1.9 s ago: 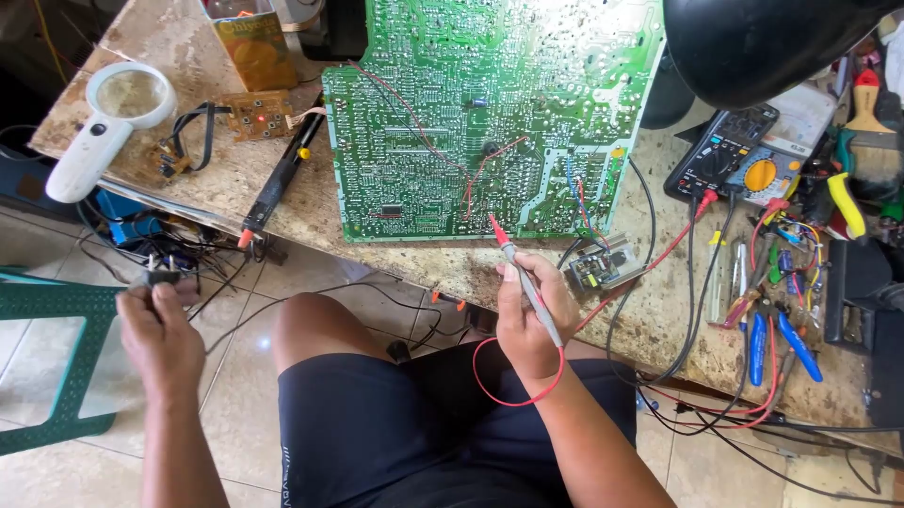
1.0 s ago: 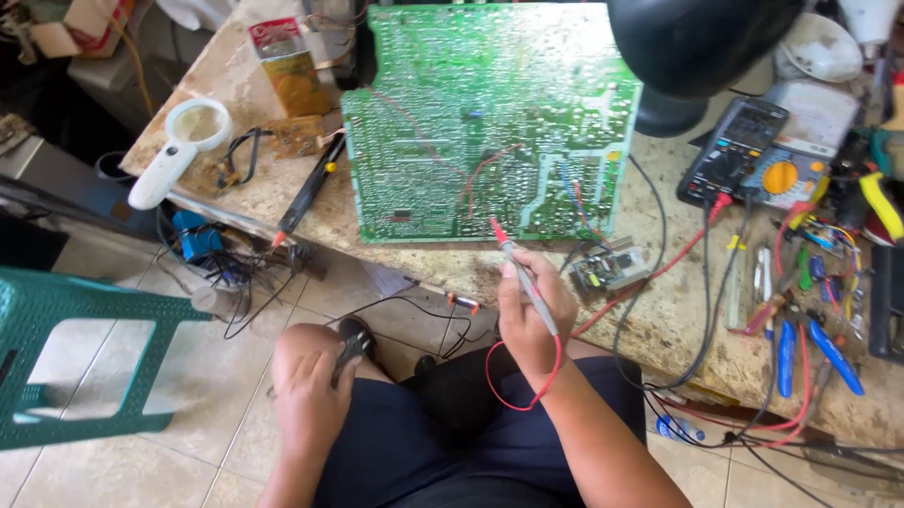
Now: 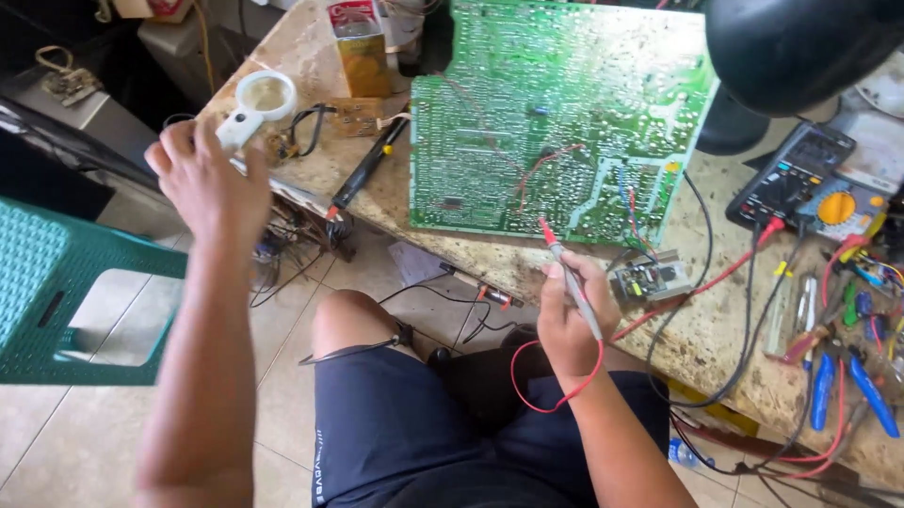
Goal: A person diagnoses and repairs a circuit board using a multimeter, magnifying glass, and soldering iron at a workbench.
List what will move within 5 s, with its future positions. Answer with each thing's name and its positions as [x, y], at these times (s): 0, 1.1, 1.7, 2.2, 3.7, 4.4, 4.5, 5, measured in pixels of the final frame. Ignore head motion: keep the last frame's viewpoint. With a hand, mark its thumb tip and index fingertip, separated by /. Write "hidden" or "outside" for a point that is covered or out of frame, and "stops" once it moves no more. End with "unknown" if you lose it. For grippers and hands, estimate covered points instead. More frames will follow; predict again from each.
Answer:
red and gray multimeter probe: [571, 281] [577, 288] [583, 299] [585, 301] [586, 298] [584, 294] stops
white magnifying glass: [247, 120] [513, 233] stops
left hand: [252, 141]/[207, 120] [486, 251]/[487, 216] [486, 254]/[489, 222] [493, 256]/[488, 222] [486, 249]/[487, 220] stops
right hand: [557, 268]/[564, 258] [560, 272]/[575, 255] [559, 271]/[580, 255] [565, 271]/[585, 254] [562, 274]/[581, 262] [560, 266]/[582, 245] stops

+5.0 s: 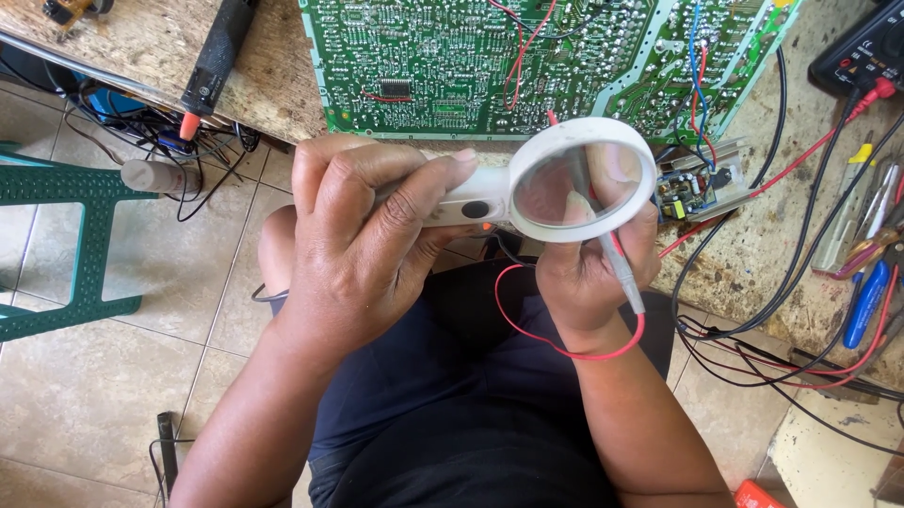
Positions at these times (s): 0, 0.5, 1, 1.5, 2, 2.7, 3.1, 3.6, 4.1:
red and gray multimeter probe: [610, 243] [596, 228] [588, 229] stops
black power plug: hidden [367, 274] [367, 274] [374, 279] [136, 172] [117, 132] [118, 127] [118, 127] [116, 134]
white magnifying glass: [506, 190] outside outside outside stops
left hand: [465, 209]/[461, 155] [32, 59]/outside outside [382, 288]/[362, 286] [144, 179]/[147, 175] [118, 134]/[119, 125] [126, 126]/[116, 126] stops
right hand: [575, 205]/[609, 167] [579, 203]/[592, 189] [570, 209]/[583, 194] [566, 206]/[582, 193] [571, 199]/[575, 189] [569, 214]/[580, 195] stops

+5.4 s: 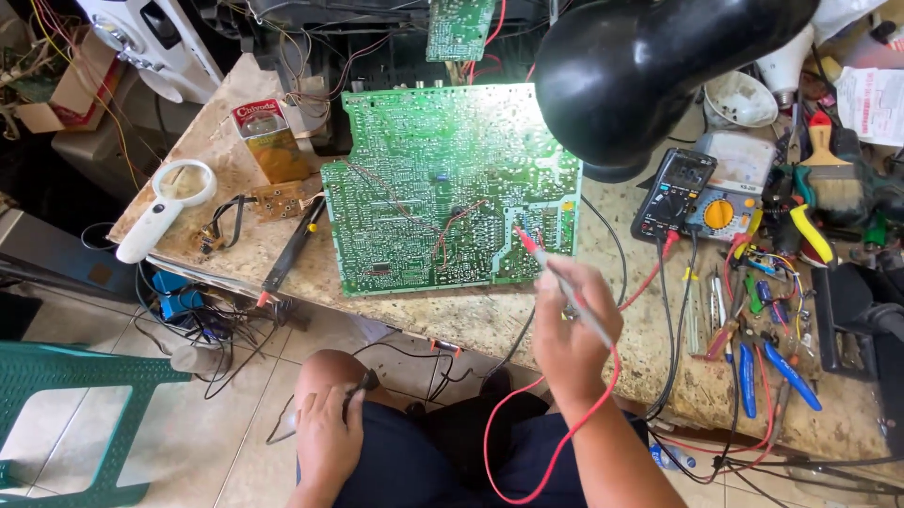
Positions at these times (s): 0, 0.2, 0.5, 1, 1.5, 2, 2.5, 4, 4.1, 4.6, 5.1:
red and gray multimeter probe: [565, 286] [549, 255] [536, 246] [534, 243] [538, 234] [537, 231] [536, 232] [532, 236] [530, 237] [673, 321] [650, 345]
black power plug: [363, 384] [368, 379] [369, 378] [368, 378] [284, 343] [212, 308] [215, 299] [236, 348] [300, 379] [374, 418] [382, 414]
left hand: [360, 395]/[354, 393] [364, 388]/[353, 400] [366, 388]/[354, 399] [366, 389]/[354, 393] [282, 354]/[278, 358] [209, 314]/[201, 311] [215, 309]/[208, 302] [238, 359]/[229, 362] [295, 393]/[297, 390] [377, 425]/[359, 411] [393, 408]/[375, 398]
right hand: [551, 274]/[544, 264] [533, 247]/[533, 239] [523, 239]/[521, 230] [520, 238]/[517, 229] [520, 228]/[514, 221] [523, 228]/[517, 223] [526, 226]/[519, 219] [517, 231]/[509, 233] [517, 233]/[506, 235] [667, 316]/[666, 304] [721, 347]/[722, 330]

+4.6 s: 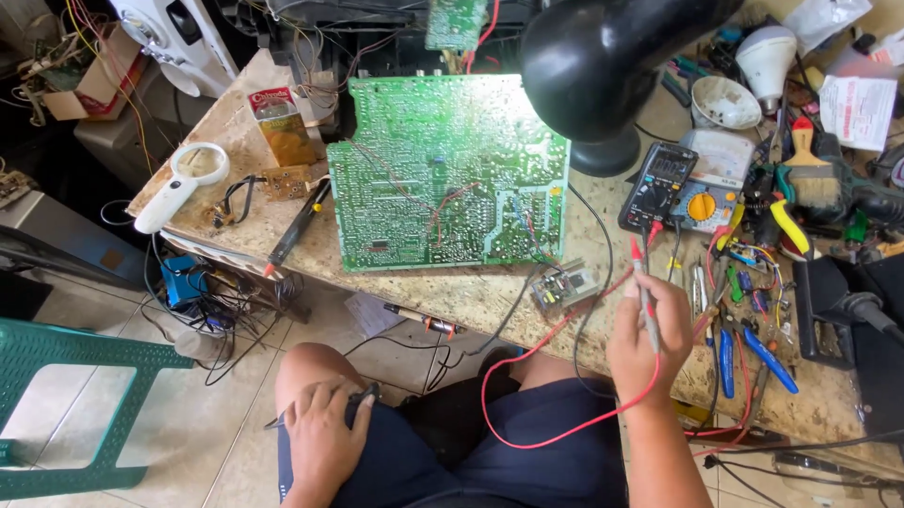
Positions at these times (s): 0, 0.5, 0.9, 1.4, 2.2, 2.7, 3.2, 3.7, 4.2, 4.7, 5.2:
red and gray multimeter probe: [647, 296] [627, 324] stops
black soldering iron: [876, 316] [876, 316] [883, 320] [898, 357] [556, 234] [549, 226] [550, 222] [594, 252] [610, 273] [660, 279] [848, 328]
short red jumper wire: [442, 207] [442, 207] [442, 207] [442, 207] [457, 193] [461, 191] [461, 191] [421, 243] [406, 272] [422, 258] [411, 271]
left hand: [371, 401]/[354, 388] [386, 386]/[369, 376] [404, 322]/[392, 316] [444, 209]/[430, 198] [449, 200]/[446, 197] [455, 201]/[451, 197] [452, 200]/[451, 200] [417, 288]/[430, 288] [384, 330]/[385, 335] [428, 316]/[425, 322] [342, 323]/[370, 293]
right hand: [641, 290]/[640, 279] [692, 322]/[694, 307] [875, 331]/[872, 332] outside [562, 248]/[565, 236] [556, 239]/[562, 229] [559, 234]/[559, 227] [612, 275]/[618, 261] [632, 297]/[642, 280] [688, 311]/[706, 296] [876, 361]/[898, 362]

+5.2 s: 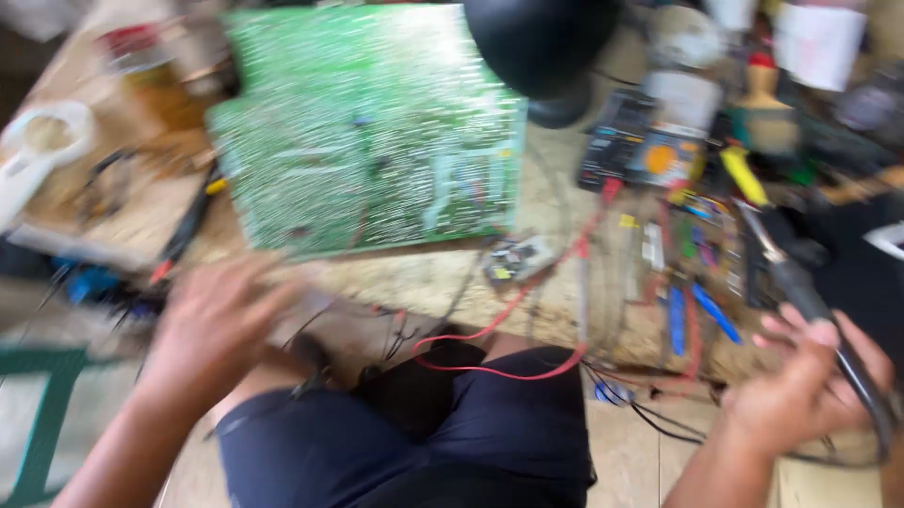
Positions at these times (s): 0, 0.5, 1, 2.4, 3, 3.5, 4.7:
red and gray multimeter probe: [583, 294] [583, 294] [583, 294] [463, 202] [447, 194] [443, 187] [443, 186]
black power plug: hidden hidden hidden [312, 360] [291, 354] [135, 288] [125, 267]
black soldering iron: [802, 292] [846, 310] [810, 280] [817, 269] stops
short red jumper wire: [348, 257] [337, 274] stops
right hand: [827, 325]/[845, 322] [866, 330]/[871, 326] [797, 295]/[820, 296] [454, 203]/[452, 188] [434, 193]/[430, 182] [430, 189]/[427, 183] [429, 182]/[423, 173]

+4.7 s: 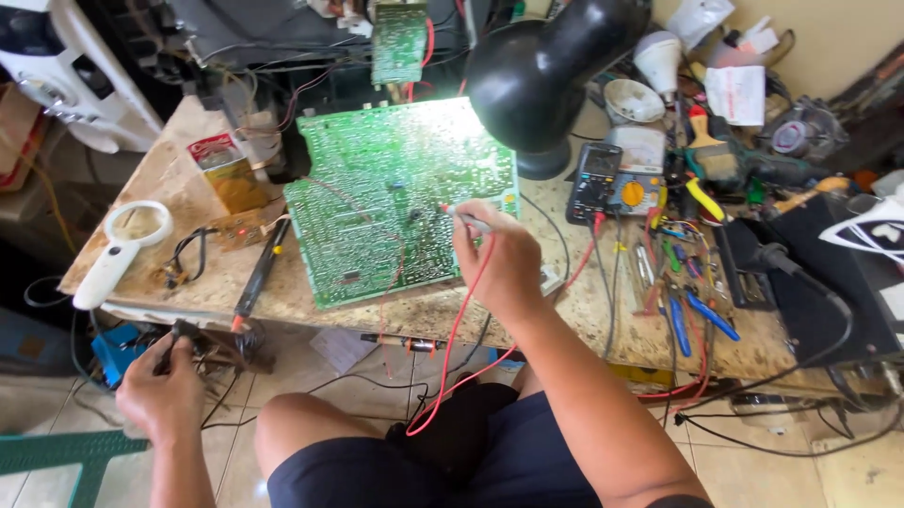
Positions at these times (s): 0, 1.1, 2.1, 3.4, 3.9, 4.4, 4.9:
red and gray multimeter probe: [470, 220] [466, 217] [611, 273] stops
black power plug: [181, 333] [347, 445] [354, 439] [376, 395] stops
black desk lamp: [530, 85] [530, 85] [530, 85] [560, 10] [569, 12] [582, 15] [582, 15]
left hand: [181, 341]/[167, 340] [350, 454]/[342, 442] [322, 439]/[316, 437] outside unknown
right hand: [460, 218]/[453, 213] [456, 218]/[450, 215] [635, 278]/[609, 245] [551, 103]/[579, 93] [592, 99]/[598, 84] [606, 157]/[602, 153] [574, 184]/[568, 174]

